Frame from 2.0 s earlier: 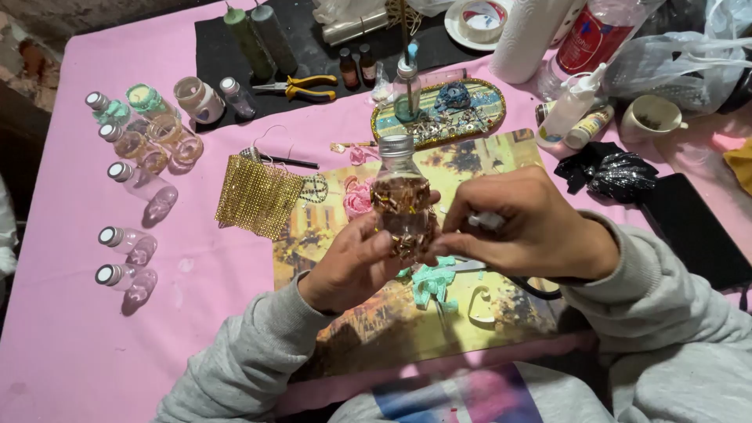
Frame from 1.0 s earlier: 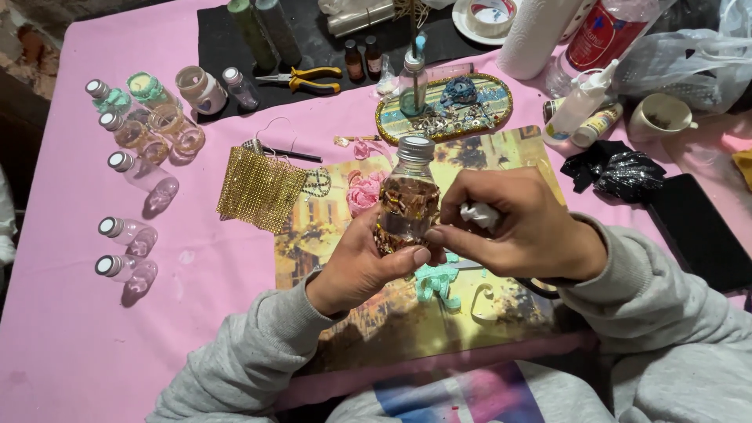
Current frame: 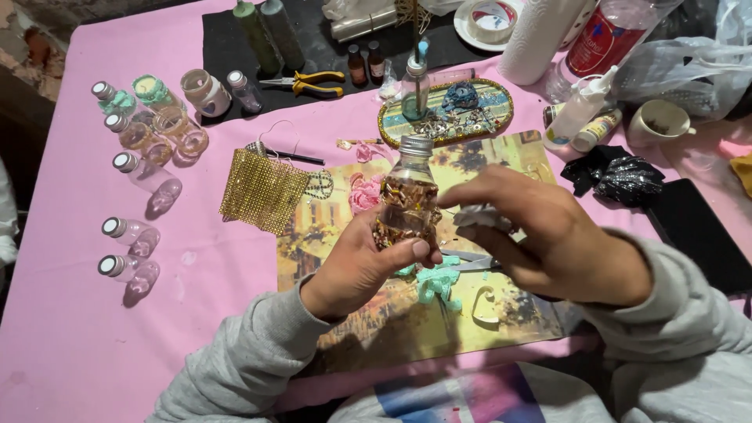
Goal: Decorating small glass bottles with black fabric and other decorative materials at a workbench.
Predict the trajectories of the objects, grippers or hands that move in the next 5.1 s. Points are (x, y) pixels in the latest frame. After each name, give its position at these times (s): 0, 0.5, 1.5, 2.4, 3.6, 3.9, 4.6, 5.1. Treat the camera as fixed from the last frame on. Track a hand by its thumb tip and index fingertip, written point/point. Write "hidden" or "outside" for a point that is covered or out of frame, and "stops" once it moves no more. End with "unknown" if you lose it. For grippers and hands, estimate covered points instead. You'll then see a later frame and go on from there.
crumpled white tissue: (479, 217) (468, 231) (406, 223) (412, 218) (477, 226) (477, 227) (474, 194) (413, 228)
right hand: (465, 231)/(445, 202) (450, 235)/(455, 209) (457, 243)/(427, 224) (438, 244)/(449, 223) (499, 225)/(485, 223) (428, 234)/(449, 232) (491, 206)/(475, 183) (460, 243)/(428, 224)

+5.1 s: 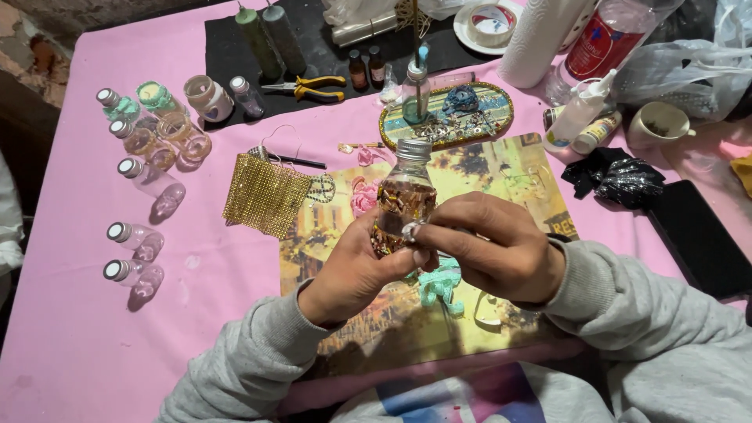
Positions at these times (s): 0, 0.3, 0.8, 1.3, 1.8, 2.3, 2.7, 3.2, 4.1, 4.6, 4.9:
crumpled white tissue: (412, 231) (426, 224) (421, 223) (431, 205) (432, 209) (466, 247) (467, 248) (468, 247) (400, 227) hidden hidden
left hand: (417, 252)/(423, 222) (420, 251)/(425, 219) (417, 252)/(423, 224) (411, 245)/(420, 217) (413, 249)/(419, 223) (419, 252)/(423, 220) (417, 250)/(421, 218) (416, 250)/(422, 219) (413, 245)/(373, 168) (409, 237)/(361, 160) (409, 242)/(365, 165)
right hand: (459, 245)/(426, 227) (455, 248)/(435, 224) (447, 252)/(426, 225) (460, 227)/(438, 204) (457, 222)/(437, 210) (432, 241)/(433, 220) (436, 242)/(434, 219) (434, 234)/(436, 216) (419, 244)/(425, 242) (425, 242)/(418, 228) (419, 242)/(420, 236)

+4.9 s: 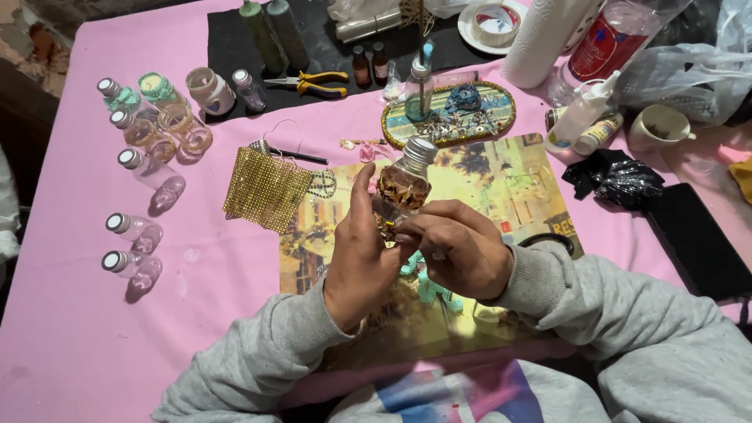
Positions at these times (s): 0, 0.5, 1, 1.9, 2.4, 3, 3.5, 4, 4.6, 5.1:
small gold-decorated glass bottle with silver cap: (403, 189) (397, 188) (404, 195) (388, 187) (384, 183) (391, 186) (402, 192) stops
crumpled white tissue: hidden hidden (413, 217) (423, 211) (443, 196) (450, 230) (407, 217) stops
left hand: (412, 239)/(370, 161) (414, 230)/(371, 158) (424, 245)/(415, 190) (416, 222)/(400, 181) (411, 221)/(395, 174) (416, 226)/(399, 182) (421, 237)/(395, 174) (419, 241)/(394, 175) (424, 241)/(401, 178) (422, 240)/(394, 175)
right hand: (423, 238)/(424, 232) (430, 248)/(421, 224) (442, 236)/(445, 225) (440, 214)/(432, 197) (479, 214)/(448, 194) (449, 248)/(446, 214) (436, 244)/(412, 220) (433, 248)/(414, 222) (433, 245)/(414, 216) (429, 236)/(413, 215)

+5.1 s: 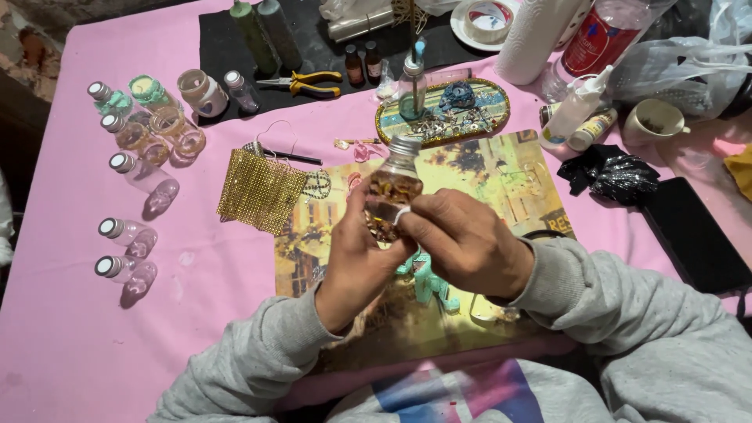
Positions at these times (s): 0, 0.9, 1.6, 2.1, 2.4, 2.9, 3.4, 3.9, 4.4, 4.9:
crumpled white tissue: (402, 214) (404, 212) (415, 205) (410, 213) (401, 211) (444, 222) (447, 222) (452, 212) (402, 215) (454, 217)
left hand: (416, 239)/(386, 173) (419, 233)/(395, 174) (411, 228)/(393, 179) (416, 237)/(404, 191) (416, 238)/(400, 182) (413, 235)/(391, 177) (414, 237)/(385, 168) (412, 231)/(394, 180) (416, 236)/(391, 177) (410, 245)/(412, 187)
right hand: (423, 234)/(406, 214) (423, 235)/(405, 213) (444, 213)/(426, 199) (424, 236)/(410, 213) (419, 238)/(403, 213) (416, 227)/(432, 211) (415, 224)/(431, 214) (420, 214)/(441, 207) (418, 242)/(403, 216) (441, 224)/(443, 207)

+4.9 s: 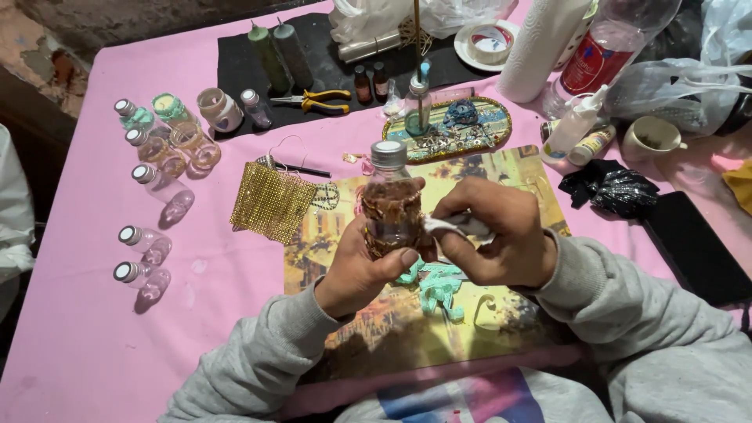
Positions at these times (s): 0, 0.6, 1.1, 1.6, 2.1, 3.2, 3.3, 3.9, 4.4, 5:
small gold-decorated glass bottle with silver cap: (391, 206) (412, 213) (416, 210) (421, 211) (423, 208) (430, 203) (429, 198) (417, 202) (413, 202) (377, 199)
crumpled white tissue: (456, 226) (449, 185) (448, 192) (451, 195) (449, 192) (454, 184) (449, 181) (441, 183) (440, 183) (438, 169)
left hand: (414, 252)/(416, 198) (417, 271)/(435, 221) (439, 265)/(443, 237) (419, 280)/(444, 224) (410, 232)/(397, 179) (349, 223)/(319, 189) (306, 229)/(289, 216) (371, 293)/(402, 283) (356, 217)/(348, 158) (381, 168)/(366, 133)
right hand: (444, 233)/(446, 216) (445, 196)/(417, 155) (422, 228)/(402, 143) (432, 241)/(401, 148) (427, 246)/(405, 157) (423, 241)/(413, 142) (418, 235)/(412, 145) (419, 210)/(399, 151) (418, 215)/(396, 150) (413, 168)/(412, 119)

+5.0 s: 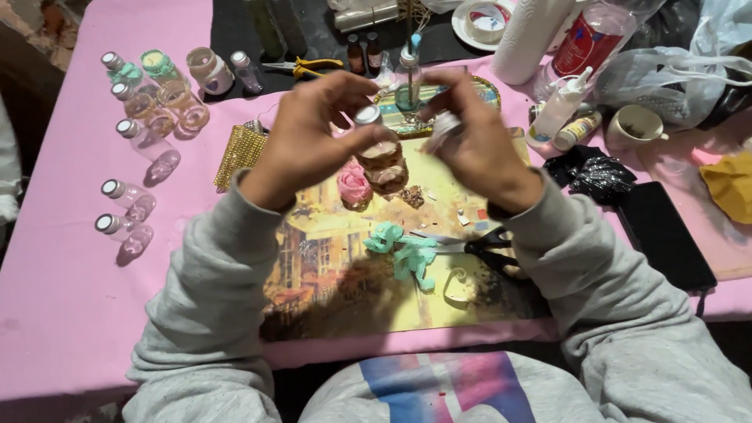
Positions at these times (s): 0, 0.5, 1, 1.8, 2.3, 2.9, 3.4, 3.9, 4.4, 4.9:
small gold-decorated glass bottle with silver cap: (380, 153) (263, 110) (219, 85) (225, 92) (219, 86) stops
crumpled white tissue: (443, 132) hidden hidden (454, 140) (439, 144) (456, 188) (449, 181) stops
pink ribbon bundle: (355, 183) (355, 183) (355, 183) (355, 183) (355, 183) (355, 183) (355, 183) (355, 183) (362, 174) (356, 223)
small clump of gold beaded trim: (412, 196) (412, 196) (412, 196) (412, 196) (412, 196) (412, 196) (412, 196) (412, 196) (407, 186) (473, 140)
left hand: (384, 131)/(372, 94) (245, 93)/(261, 48) (211, 76)/(212, 44) (207, 87)/(220, 58) (276, 103)/(292, 97) (388, 208)/(411, 191) (364, 207)/(418, 163) (359, 156)/(347, 118) (361, 190)/(352, 173) (375, 230)/(364, 201)
right hand: (417, 133)/(420, 80) (430, 143)/(414, 134) (420, 149)/(412, 130) (423, 146)/(418, 130) (433, 159)/(414, 140) (457, 169)/(450, 145) (397, 221)/(397, 156) (512, 207)/(507, 127) (409, 198)/(406, 177) (476, 140)/(475, 131)

